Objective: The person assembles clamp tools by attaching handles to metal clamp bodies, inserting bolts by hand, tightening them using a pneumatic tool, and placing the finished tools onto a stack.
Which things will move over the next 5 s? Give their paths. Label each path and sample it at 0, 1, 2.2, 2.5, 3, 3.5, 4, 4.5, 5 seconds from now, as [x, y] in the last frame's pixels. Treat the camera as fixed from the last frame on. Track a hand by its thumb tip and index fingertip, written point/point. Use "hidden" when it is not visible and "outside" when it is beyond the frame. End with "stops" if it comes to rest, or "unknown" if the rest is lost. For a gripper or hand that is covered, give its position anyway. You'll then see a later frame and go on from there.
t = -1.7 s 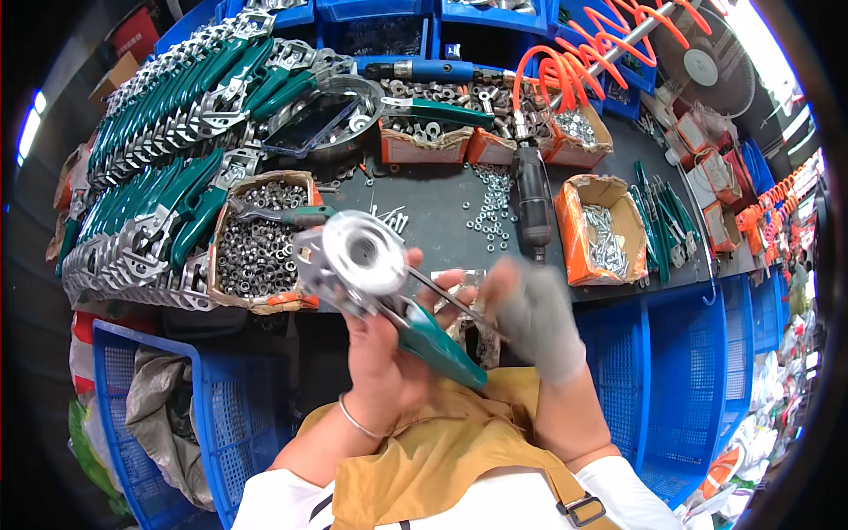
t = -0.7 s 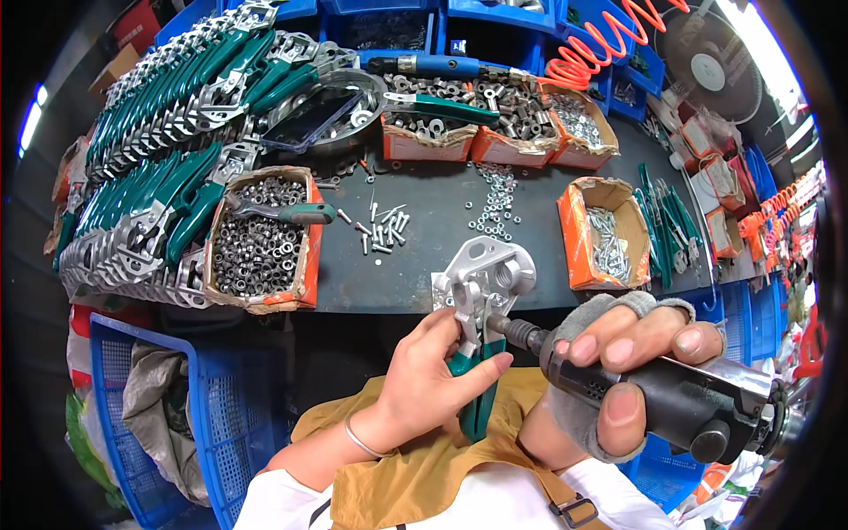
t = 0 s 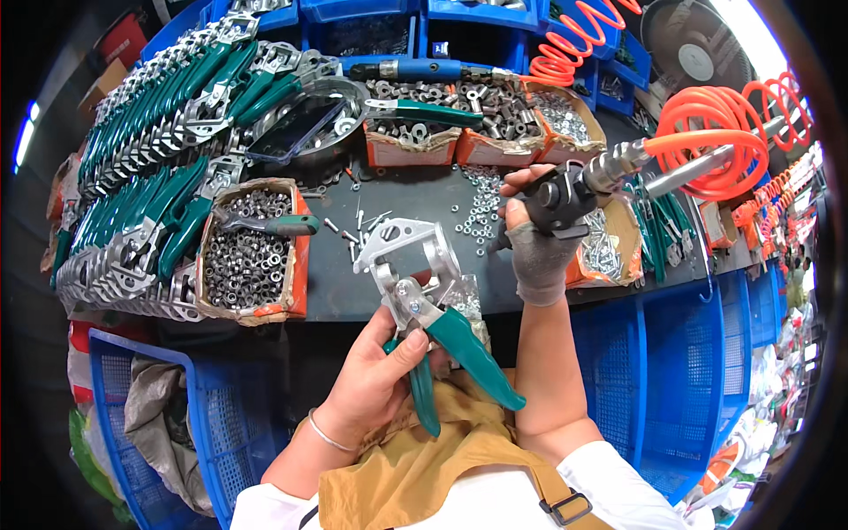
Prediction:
green-handled metal clamp tool: [421, 313] [372, 372] hidden hidden hidden hidden hidden hidden hidden
black pneumatic driver: [559, 199] [525, 202] stops
orange coiled air hose: [709, 139] [598, 44] stops
left hand: [420, 326]/[421, 282] [389, 405]/[379, 333] [117, 375]/[122, 373] [201, 416]/[202, 413] [237, 366]/[234, 370] [248, 377]/[249, 374] [194, 419]/[193, 409] [170, 383]/[166, 365] [102, 381]/[98, 356]
right hand: [506, 203]/[534, 172] [460, 450]/[504, 398] [498, 313]/[500, 295] [485, 316]/[489, 302] [454, 331]/[449, 315] [440, 329]/[456, 339] [688, 191]/[695, 208] [666, 208]/[677, 219] [674, 210]/[677, 217]

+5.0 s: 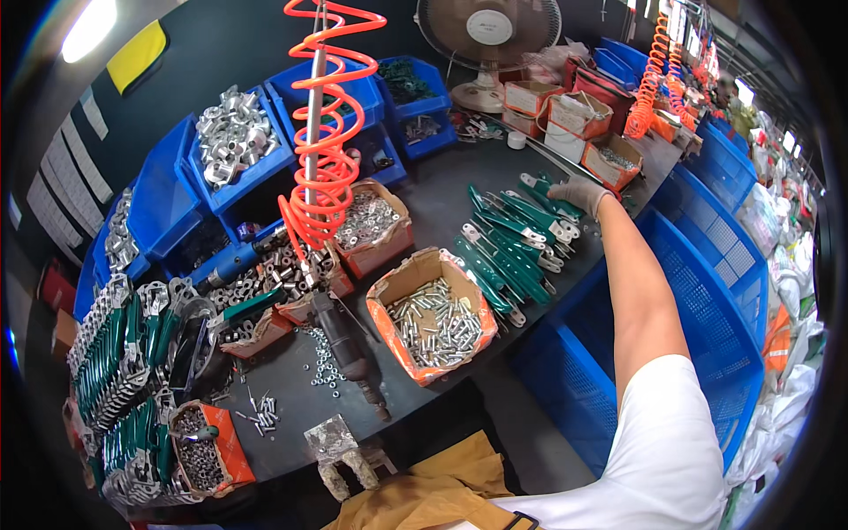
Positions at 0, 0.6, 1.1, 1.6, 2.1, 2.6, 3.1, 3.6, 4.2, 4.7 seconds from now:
metal clamp body with green grip: hidden [168, 511] [225, 448] [310, 407] [347, 421] [343, 420] [366, 421] [365, 453] [261, 458] [283, 460]
green lever handle: [549, 196] [563, 206] [497, 211] [445, 244] [391, 462] [372, 470] [386, 479] [388, 504] [317, 500] [314, 494]
left hand: outside [236, 527]/[203, 495] [238, 484]/[277, 469] [307, 426]/[316, 410] [344, 436]/[360, 433] [350, 444]/[354, 438] [368, 449]/[372, 446] [358, 482]/[385, 460] [272, 481]/[283, 458] [295, 475]/[290, 479]
right hand: [547, 199]/[561, 197] [556, 213]/[564, 215] [510, 228]/[516, 214] [455, 280]/[465, 252] [381, 461]/[389, 444] [429, 320]/[438, 313] [380, 424]/[370, 410] [393, 435]/[390, 420] [431, 308]/[439, 304] [389, 352]/[394, 341]

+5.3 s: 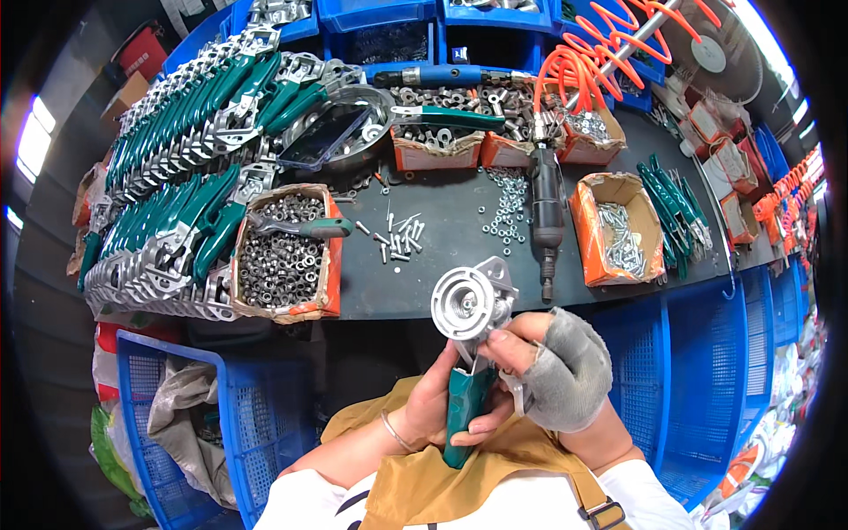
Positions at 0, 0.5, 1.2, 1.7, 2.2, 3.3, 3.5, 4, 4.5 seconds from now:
black pneumatic driver: [546, 209] [546, 209] [546, 209] [662, 233] [670, 361] [669, 350] [594, 223] [530, 165] [529, 187]
orange coiled air hose: [596, 60] [596, 60] [596, 60] [701, 48] [817, 305] [807, 236] [761, 169] [584, 37] [577, 43]
metal clamp body with green grip: [474, 318] [469, 322] [421, 322] [448, 276] [501, 302] [481, 294] [418, 265] [433, 263] [466, 285]
green lever handle: [466, 404] [461, 411] [461, 379] [465, 359] [497, 389] [493, 376] [458, 344] [448, 361] [462, 376]
steel hex key: hidden hidden hidden hidden hidden hidden hidden [475, 317] [497, 362]
small steel bolt: [488, 344] [511, 338] hidden hidden hidden hidden hidden hidden hidden
left hand: [434, 332]/[512, 379] [441, 334]/[494, 374] [432, 347]/[443, 297] [471, 324]/[457, 288] [515, 357]/[502, 331] [495, 336]/[481, 315] [450, 309]/[432, 271] [434, 304]/[455, 271] [436, 302]/[483, 291]
right hand: [496, 369]/[498, 335] [503, 361]/[522, 343] [488, 326]/[494, 334] [629, 226]/[648, 157] [615, 399]/[701, 294] [647, 369]/[715, 247] [555, 222]/[590, 176] [526, 177]/[542, 157] [494, 292]/[493, 289]

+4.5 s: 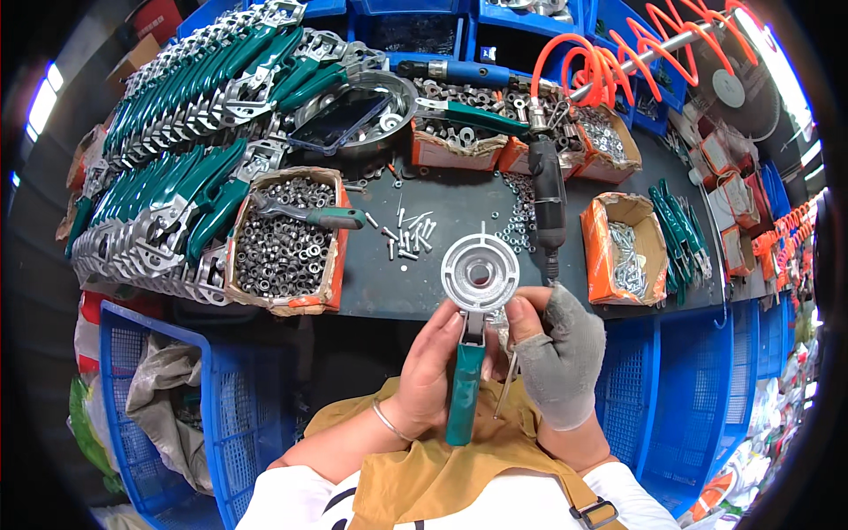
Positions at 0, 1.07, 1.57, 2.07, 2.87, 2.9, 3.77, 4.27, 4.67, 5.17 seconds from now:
black pneumatic driver: [549, 199] [549, 199] [693, 319] [680, 395] [611, 209] [607, 207] [566, 209] stops
orange coiled air hose: [616, 60] [616, 60] [779, 110] [811, 340] [750, 180] [744, 174] [626, 77] stops
metal clamp body with green grip: [477, 294] [365, 275] [478, 292] [502, 309] [431, 277] [432, 274] [443, 349] [77, 191] [83, 187] [92, 182]
green lever handle: [465, 387] [438, 359] [473, 373] [503, 397] [489, 358] [491, 355] [467, 396] hidden hidden hidden
steel hex key: [506, 378] [464, 322] hidden hidden hidden hidden hidden hidden hidden hidden
left hand: [445, 309]/[493, 301] [356, 307]/[417, 260] [490, 349]/[457, 322] [522, 369]/[500, 345] [433, 317]/[451, 294] [434, 317]/[450, 294] [433, 422]/[437, 359] [89, 208]/[81, 193] [75, 195]/[71, 180] [204, 426]/[202, 433]
right hand: [510, 306]/[508, 302] [514, 282]/[520, 276] [742, 334]/[740, 195] [619, 418]/[726, 336] [561, 204]/[586, 181] [563, 201]/[585, 181] [493, 453]/[504, 417] [483, 344]/[484, 345] [505, 330]/[507, 337] [532, 241]/[534, 228]

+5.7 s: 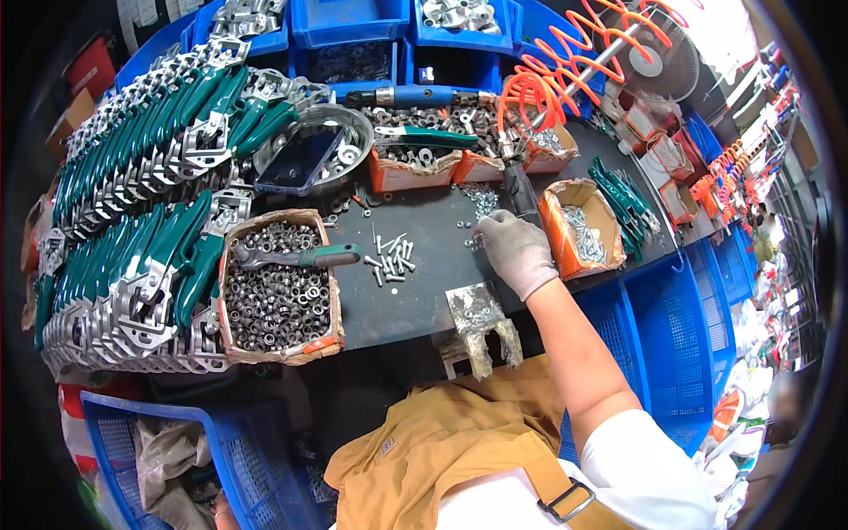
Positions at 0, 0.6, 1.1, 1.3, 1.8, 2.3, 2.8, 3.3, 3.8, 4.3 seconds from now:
metal clamp body with green grip: hidden hidden hidden hidden hidden [441, 326] [543, 290] [525, 285] [504, 271] [526, 273]
green lever handle: hidden hidden hidden hidden hidden [646, 178] [600, 378] [583, 366] [530, 340] [547, 345]
small steel bolt: hidden hidden hidden hidden hidden hidden [615, 312] [587, 277] [580, 290] [573, 301]
left hand: [218, 492]/[218, 499] [214, 488]/[214, 497] [218, 495]/[217, 503] [214, 497]/[214, 504] [180, 515]/[163, 509] [441, 346]/[427, 330] [529, 304]/[547, 306] [520, 313]/[526, 313] [521, 299]/[509, 300] [546, 303]/[532, 300]
right hand: [493, 235]/[488, 232] [498, 238]/[503, 236] [502, 231]/[505, 230] [501, 235]/[501, 232] [616, 178]/[616, 185] [647, 196]/[650, 184] [578, 384]/[611, 374] [553, 356]/[564, 333] [591, 221]/[587, 219] [539, 294]/[529, 276]

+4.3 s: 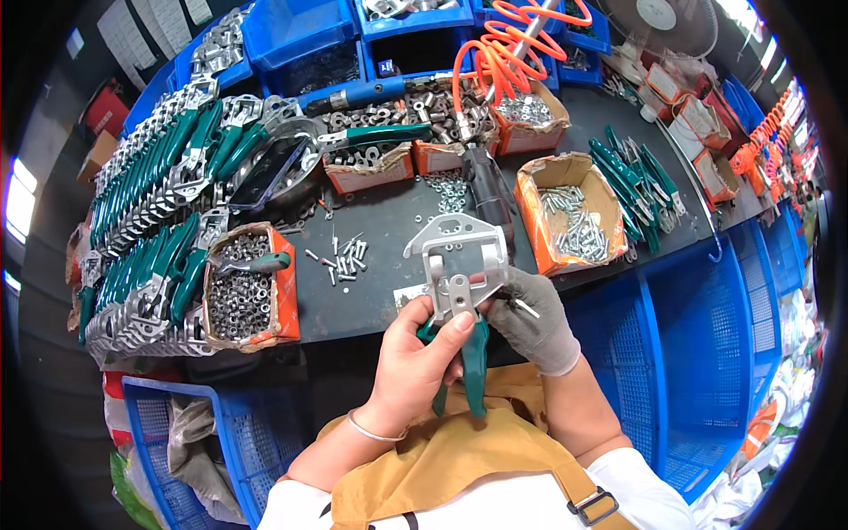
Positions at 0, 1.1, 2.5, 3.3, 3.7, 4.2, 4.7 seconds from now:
metal clamp body with green grip: [458, 276] [416, 324] [368, 361] [347, 321] [351, 317] [343, 322] [356, 327]
green lever handle: [473, 360] [444, 416] [387, 456] [377, 362] [381, 358] [374, 362] [388, 385]
small steel bolt: [526, 309] [459, 333] hidden hidden hidden hidden hidden
left hand: [468, 313]/[467, 306] [397, 353]/[449, 361] [332, 394]/[409, 386] [358, 338]/[362, 342] [362, 340]/[364, 341] [353, 342]/[358, 348] [363, 366]/[358, 356]
right hand: [479, 299]/[470, 277] [465, 345]/[483, 332] [401, 393]/[397, 368] [382, 380]/[381, 386] [386, 380]/[384, 381] [382, 386]/[377, 389] [393, 406]/[386, 407]

